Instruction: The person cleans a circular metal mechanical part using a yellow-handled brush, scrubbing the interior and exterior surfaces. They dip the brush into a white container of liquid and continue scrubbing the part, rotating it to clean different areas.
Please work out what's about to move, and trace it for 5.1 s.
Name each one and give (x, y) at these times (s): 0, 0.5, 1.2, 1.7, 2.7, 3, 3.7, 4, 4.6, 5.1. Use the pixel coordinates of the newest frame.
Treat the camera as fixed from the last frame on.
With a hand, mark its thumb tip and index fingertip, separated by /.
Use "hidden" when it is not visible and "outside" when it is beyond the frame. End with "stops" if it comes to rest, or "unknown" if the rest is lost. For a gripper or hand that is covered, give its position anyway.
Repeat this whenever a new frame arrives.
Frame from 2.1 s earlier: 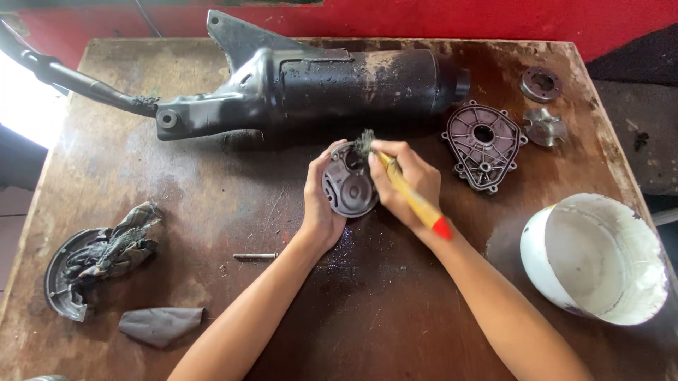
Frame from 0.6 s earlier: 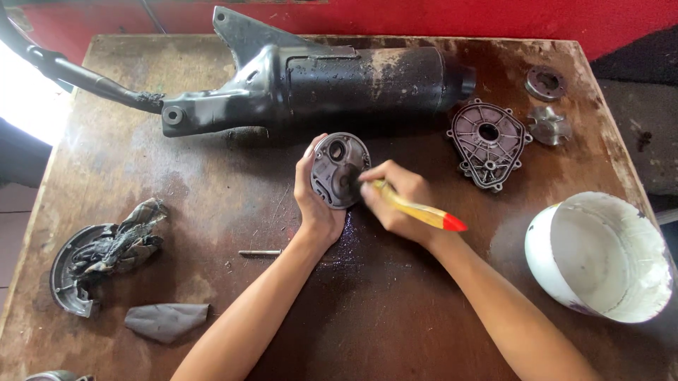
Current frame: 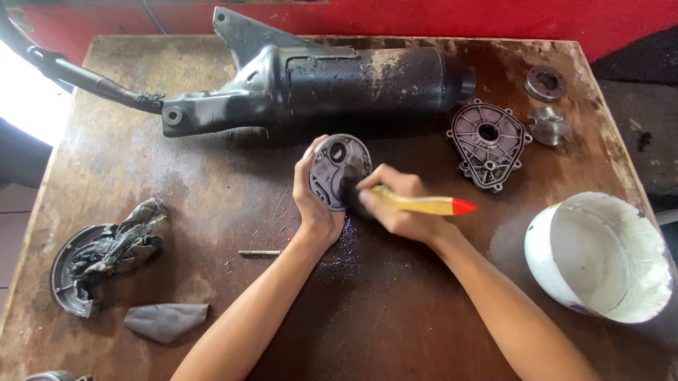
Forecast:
yellow-handled brush with red tip: (408, 203) (414, 188) (406, 195) (399, 202) (409, 191) (410, 194) (398, 208) (399, 206) (392, 212) (405, 192)
right hand: (365, 197)/(365, 189) (378, 169)/(381, 165) (373, 173)/(381, 169) (356, 190)/(363, 183) (373, 167)/(384, 163) (375, 172)/(383, 169) (361, 194)/(368, 188) (357, 203)/(363, 194) (352, 207)/(358, 196) (368, 175)/(377, 170)

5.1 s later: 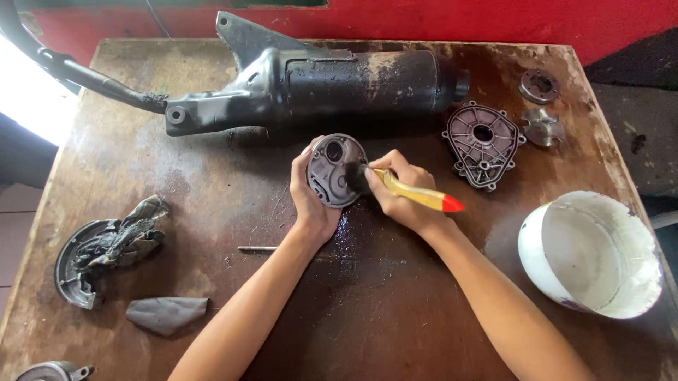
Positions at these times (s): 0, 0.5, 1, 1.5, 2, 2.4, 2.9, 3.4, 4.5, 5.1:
yellow-handled brush with red tip: (403, 189) (397, 192) (399, 196) (406, 188) (563, 141) (668, 145) (639, 168) outside (345, 193) (505, 217)
round metal cover with offset hole: (337, 170) (337, 173) (346, 174) (350, 174) (453, 152) (615, 162) (603, 193) (593, 191) stops
round metal housing with two mounting tabs: (48, 373) (48, 373) (48, 373) hidden hidden hidden hidden hidden (282, 225) (323, 230)
left hand: (305, 153)/(326, 139) (305, 152)/(327, 140) (318, 150)/(341, 143) (321, 148)/(343, 145) (417, 128)/(427, 129) (593, 136)/(574, 132) (573, 179)/(556, 173) (575, 145)/(568, 134) (306, 269)/(294, 187) (332, 214)/(337, 213)
right hand: (367, 172)/(375, 168) (357, 190)/(357, 185) (363, 170)/(372, 164) (366, 178)/(374, 182) (534, 127)/(534, 119) (635, 147)/(630, 148) (617, 176)/(615, 177) (669, 132)/(670, 146) (310, 191)/(302, 214) (459, 210)/(432, 202)

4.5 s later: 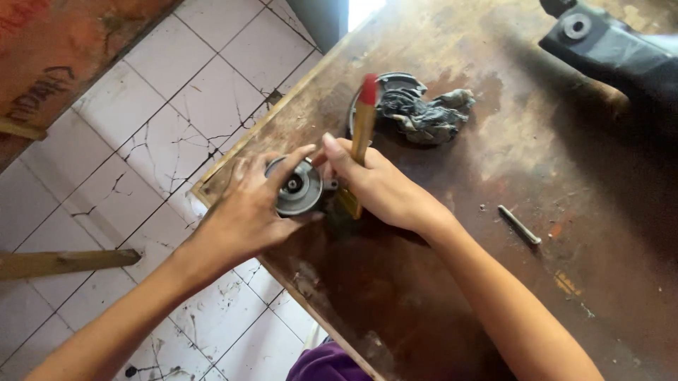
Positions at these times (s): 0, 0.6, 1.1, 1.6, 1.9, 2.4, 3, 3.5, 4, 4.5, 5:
yellow-handled brush with red tip: (358, 150) (513, 167) (565, 184) (541, 171) (445, 143) (424, 173) (441, 164) (446, 163) (438, 173) (428, 184) (423, 192)
round metal housing with two mounting tabs: (293, 185) (333, 190) (349, 153) (395, 152) (380, 148) (371, 143) (358, 149) (360, 152) (359, 150) (368, 159) (372, 160)
left hand: (318, 225)/(307, 146) (344, 172)/(346, 176) (354, 131)/(357, 145) (393, 133)/(393, 119) (360, 118)/(386, 111) (352, 125)/(366, 104) (334, 120)/(363, 119) (338, 122)/(369, 127) (335, 120)/(368, 123) (343, 129)/(372, 130) (348, 130)/(378, 133)
right hand: (325, 146)/(314, 172) (470, 160)/(442, 159) (530, 188)/(532, 187) (491, 162)/(485, 154) (405, 131)/(406, 122) (387, 151)/(386, 145) (403, 153)/(400, 150) (411, 147)/(410, 146) (401, 154)/(402, 150) (396, 162)/(399, 157) (389, 165)/(397, 155)

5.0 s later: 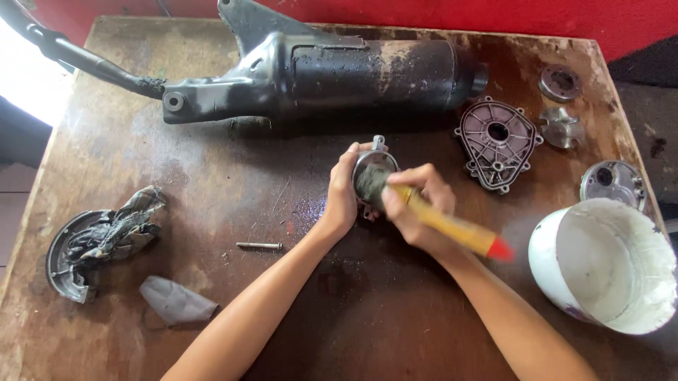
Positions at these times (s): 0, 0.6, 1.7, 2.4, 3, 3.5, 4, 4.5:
yellow-handled brush with red tip: (429, 215) (450, 191) (446, 185) (448, 199) (451, 188) (439, 200) (439, 209) (430, 215)
round metal housing with two mounting tabs: (375, 178) (376, 179) (365, 167) (367, 171) (365, 168) (366, 170) (369, 173) (377, 179)
left hand: (350, 146)/(382, 149) (357, 149)/(387, 152) (337, 141)/(370, 140) (339, 146)/(368, 142) (337, 142)/(372, 146) (338, 144)/(369, 142) (345, 143)/(373, 140) (358, 148)/(383, 147)
right hand: (392, 186)/(401, 174) (405, 171)/(407, 168) (402, 171)/(404, 170) (409, 183)/(408, 183) (408, 173)/(412, 169) (397, 182)/(402, 178) (403, 183)/(409, 177) (396, 182)/(401, 176)

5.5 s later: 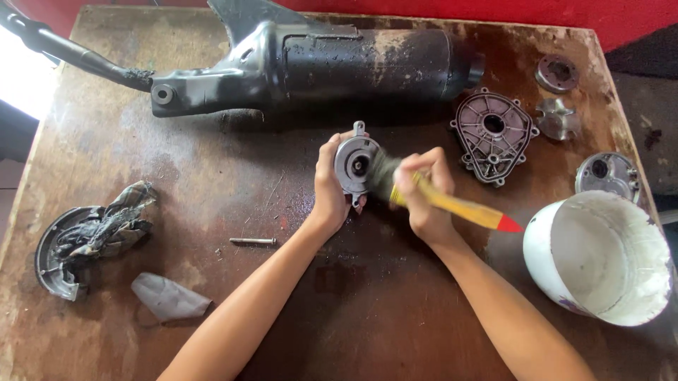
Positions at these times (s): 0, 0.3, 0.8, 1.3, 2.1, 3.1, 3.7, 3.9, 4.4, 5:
yellow-handled brush with red tip: (440, 199) (436, 204) (424, 210) (430, 196) (441, 191) (430, 204) (440, 195) (425, 211) (433, 199) (428, 204)
round metal housing with two mounting tabs: (358, 165) (360, 168) (367, 167) (369, 168) (368, 168) (367, 171) (372, 172) (369, 175) (371, 172) (366, 174)
left hand: (330, 137)/(365, 136) (332, 139)/(363, 136) (346, 139)/(370, 136) (348, 141)/(373, 135) (353, 143)/(376, 141) (348, 145)/(370, 141) (352, 145)/(377, 142) (351, 150)/(371, 144) (353, 146)/(376, 144) (346, 144)/(373, 144)
right hand: (405, 170)/(411, 168) (400, 177)/(407, 172) (390, 177)/(399, 168) (396, 168)/(400, 164) (398, 166)/(407, 163) (387, 176)/(389, 171) (394, 169)/(400, 161) (389, 184)/(397, 173) (398, 171)/(408, 160) (395, 176)/(406, 163)

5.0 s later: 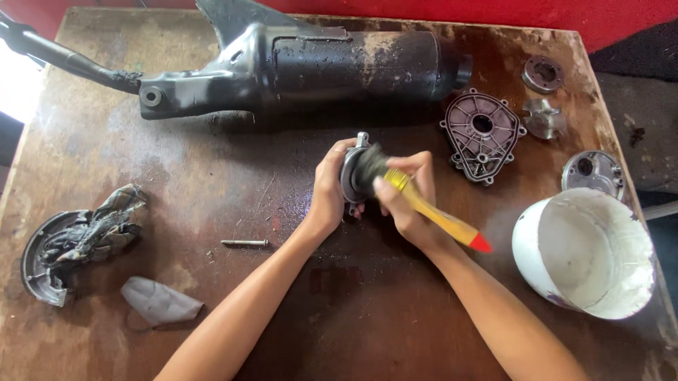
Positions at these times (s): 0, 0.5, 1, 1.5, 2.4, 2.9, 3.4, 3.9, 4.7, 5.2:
yellow-handled brush with red tip: (421, 204) (432, 190) (435, 188) (426, 197) (436, 182) (435, 186) (426, 203) (420, 205) (433, 200) (425, 196)
round metal housing with two mounting tabs: (358, 175) (359, 170) (356, 168) (347, 167) (347, 162) (350, 166) (349, 165) (351, 169) (352, 172) (363, 174)
left hand: (338, 145)/(365, 145) (338, 144)/(364, 141) (331, 142)/(364, 144) (319, 141)/(353, 141) (320, 138)/(355, 142) (323, 142)/(355, 134) (322, 140)/(352, 134) (322, 145)/(353, 137) (326, 145)/(359, 143) (341, 145)/(367, 141)
right hand: (387, 177)/(398, 164) (395, 167)/(405, 159) (390, 171)/(395, 167) (385, 178)/(389, 175) (387, 168)/(395, 160) (391, 170)/(397, 162) (381, 182)/(388, 175) (387, 176)/(392, 168) (394, 170)/(402, 162) (388, 168)/(399, 155)

